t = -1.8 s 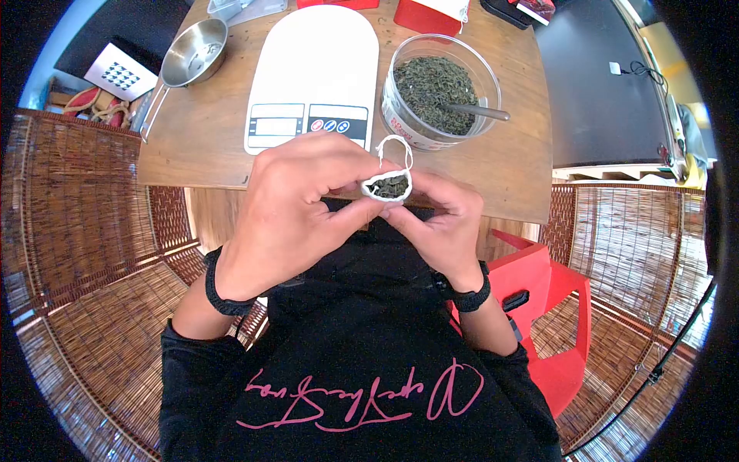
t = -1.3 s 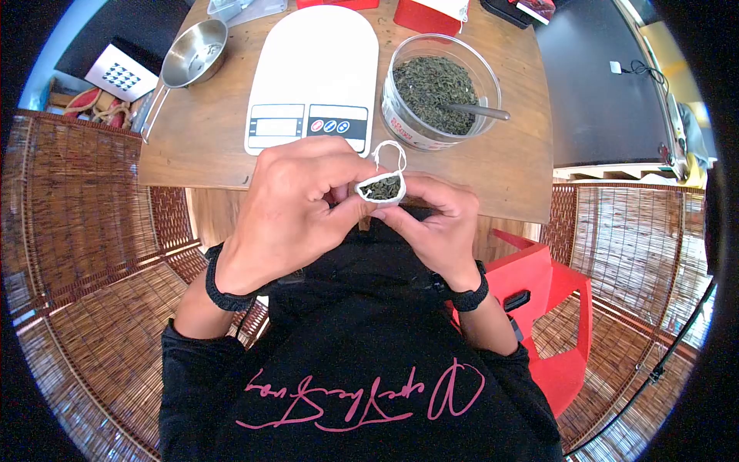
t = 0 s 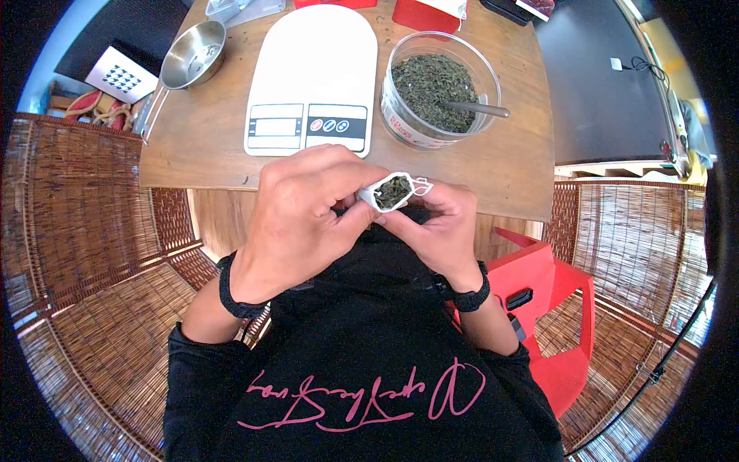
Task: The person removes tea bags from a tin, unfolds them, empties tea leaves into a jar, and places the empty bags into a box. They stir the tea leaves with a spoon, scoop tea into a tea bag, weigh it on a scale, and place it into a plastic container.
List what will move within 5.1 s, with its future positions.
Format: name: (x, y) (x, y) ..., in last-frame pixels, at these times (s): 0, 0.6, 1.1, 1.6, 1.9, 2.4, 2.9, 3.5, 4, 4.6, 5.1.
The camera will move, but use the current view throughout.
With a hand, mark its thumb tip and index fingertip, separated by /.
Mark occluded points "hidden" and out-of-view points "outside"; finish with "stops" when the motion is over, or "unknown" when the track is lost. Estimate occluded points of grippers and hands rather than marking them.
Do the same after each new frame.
white drawstring tea bag: (389, 192) (393, 187) (396, 179) (401, 180) (508, 134) (481, 73) (488, 43) (486, 50) (493, 58) (478, 53) (476, 55)
left hand: (362, 198)/(380, 172) (381, 203)/(388, 175) (394, 204)/(390, 164) (387, 198)/(394, 165) (366, 175)/(365, 118) (232, 115)/(231, 104) (229, 117)/(227, 110) stops
right hand: (375, 214)/(379, 189) (382, 204)/(389, 194) (384, 200)/(391, 188) (389, 209)/(396, 171) (485, 164)/(495, 134) (498, 64)/(499, 54) (487, 23)/(493, 27) (492, 36)/(496, 30) (506, 48)/(512, 35) (508, 40)/(513, 37) (509, 43)/(515, 42)

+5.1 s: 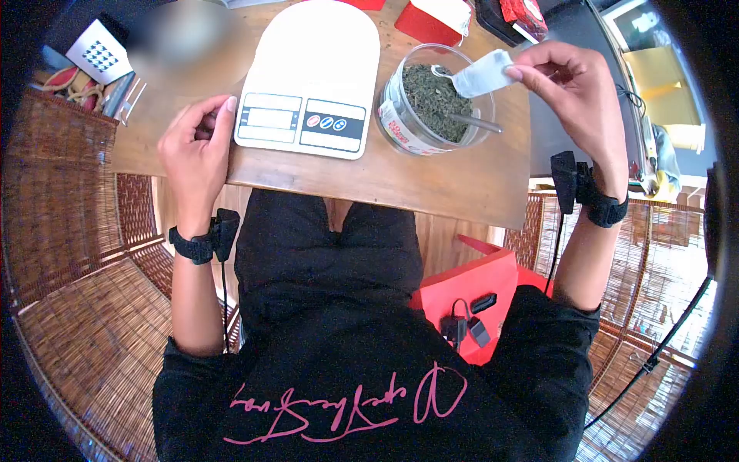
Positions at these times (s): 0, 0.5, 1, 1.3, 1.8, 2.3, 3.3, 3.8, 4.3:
white drawstring tea bag: (483, 74) (506, 77) (504, 91) (503, 89) (496, 93) (508, 71) (440, 3) (427, 2) (422, 0)
left hand: (228, 103)/(224, 97) (228, 104)/(224, 100) (230, 102)/(225, 96) (228, 105)/(224, 99) (229, 102)/(223, 97) (230, 102)/(225, 98) (229, 103)/(225, 101) (229, 105)/(227, 102) (237, 60)/(234, 41)
right hand: (516, 69)/(519, 68) (533, 81)/(533, 79) (532, 98)/(533, 94) (543, 85)/(541, 82) (532, 90)/(529, 85) (534, 80)/(534, 76) (458, 16)/(462, 7) (445, 24)/(452, 15) (442, 23)/(446, 14)

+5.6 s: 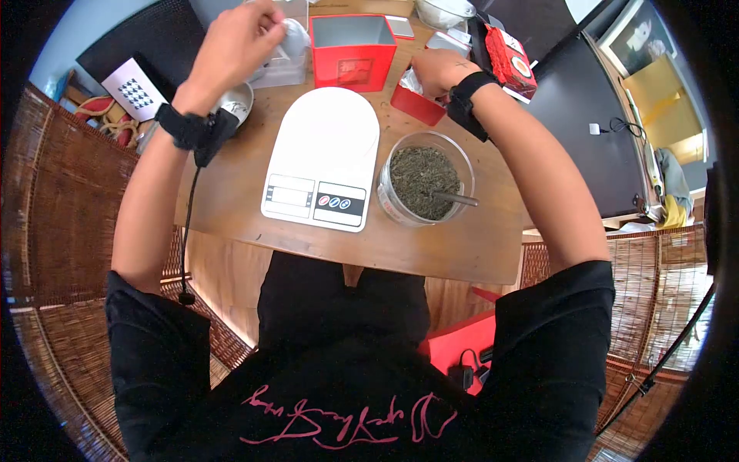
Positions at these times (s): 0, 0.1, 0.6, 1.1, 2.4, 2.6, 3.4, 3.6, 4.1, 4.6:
white drawstring tea bag: (411, 81) (412, 80) (421, 92) hidden hidden hidden hidden hidden hidden hidden
white drawstring tea bag: (293, 39) (306, 60) (332, 122) (385, 179) (388, 248) (388, 248) (394, 256) (398, 257) (393, 255) (400, 263)
left hand: (285, 27)/(278, 24) (298, 47)/(292, 42) (324, 111)/(321, 100) (379, 171)/(381, 154) (365, 233)/(374, 233) (364, 237)/(374, 237) (350, 244)/(387, 240) (363, 258)/(391, 252) (365, 284)/(382, 281) (380, 292)/(384, 291)
right hand: (441, 94)/(420, 77) (439, 99)/(421, 79) (406, 77)/(406, 70) (419, 186)/(419, 174) (419, 234)/(418, 218) (410, 248)/(414, 240) (409, 250)/(413, 252) (409, 249)/(415, 248) (406, 267)/(409, 269) (419, 265)/(425, 267)

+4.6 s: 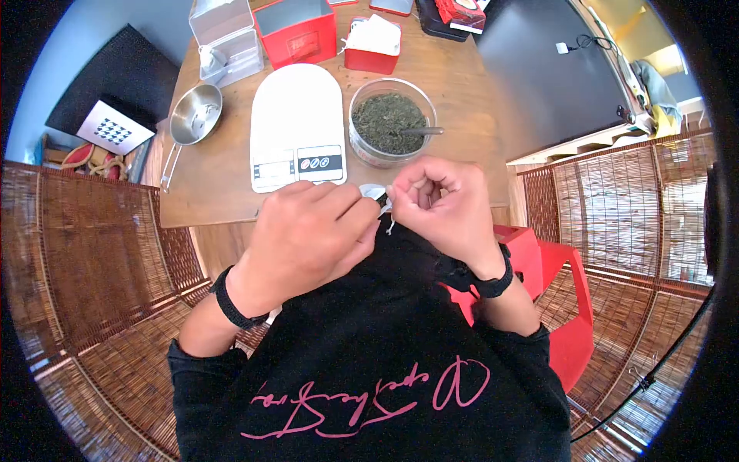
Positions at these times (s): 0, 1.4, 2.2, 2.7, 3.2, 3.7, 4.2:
white drawstring tea bag: (375, 196) (443, 107) (433, 98) (429, 103) (430, 101) (424, 95) (426, 101)
left hand: (363, 226)/(362, 221) (238, 159)/(236, 154) stops
right hand: (392, 194)/(398, 195) (451, 115)/(455, 99) (437, 100)/(446, 87) (437, 107)/(441, 91) (441, 104)/(439, 86) (443, 104)/(438, 78) (446, 104)/(450, 89)

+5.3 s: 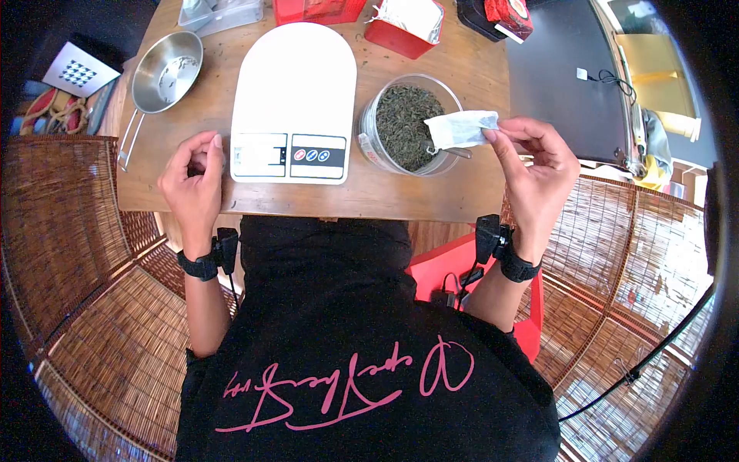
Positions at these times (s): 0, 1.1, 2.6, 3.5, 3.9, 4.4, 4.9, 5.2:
white drawstring tea bag: (462, 129) (466, 119) (457, 124) (466, 123) (477, 119) (473, 133) (473, 115) (459, 56)
right hand: (491, 133)/(502, 122) (495, 130)/(503, 109) (489, 129)/(493, 100) (498, 127)/(508, 108) (504, 125)/(515, 103) (508, 134)/(520, 114) (504, 111)/(511, 87) (483, 42)/(480, 22)

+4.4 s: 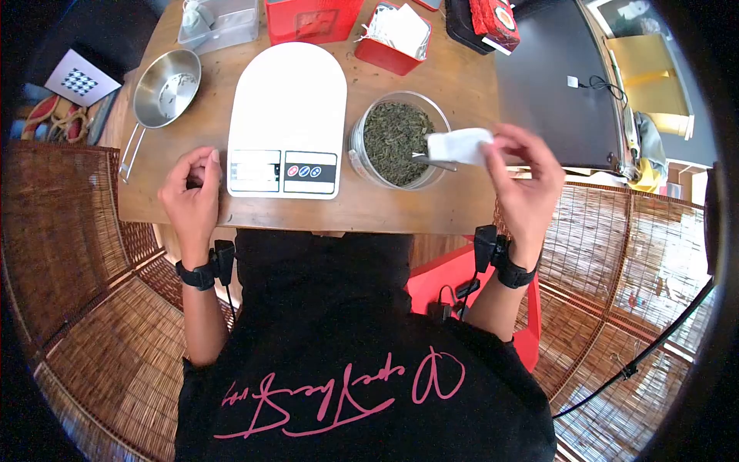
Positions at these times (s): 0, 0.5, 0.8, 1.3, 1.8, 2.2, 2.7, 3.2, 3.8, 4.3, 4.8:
white drawstring tea bag: (458, 147) (459, 129) (444, 71) (400, 28) (389, 29) (394, 29) hidden hidden hidden hidden hidden
right hand: (493, 145)/(504, 125) (488, 123)/(495, 100) (467, 57)/(465, 37) (419, 30)/(424, 13) (405, 48)/(409, 31) (409, 40)/(416, 23) (382, 237)/(386, 223) (385, 239)/(387, 225) (358, 236)/(357, 230) (393, 234)/(395, 230) (430, 160)/(438, 154)

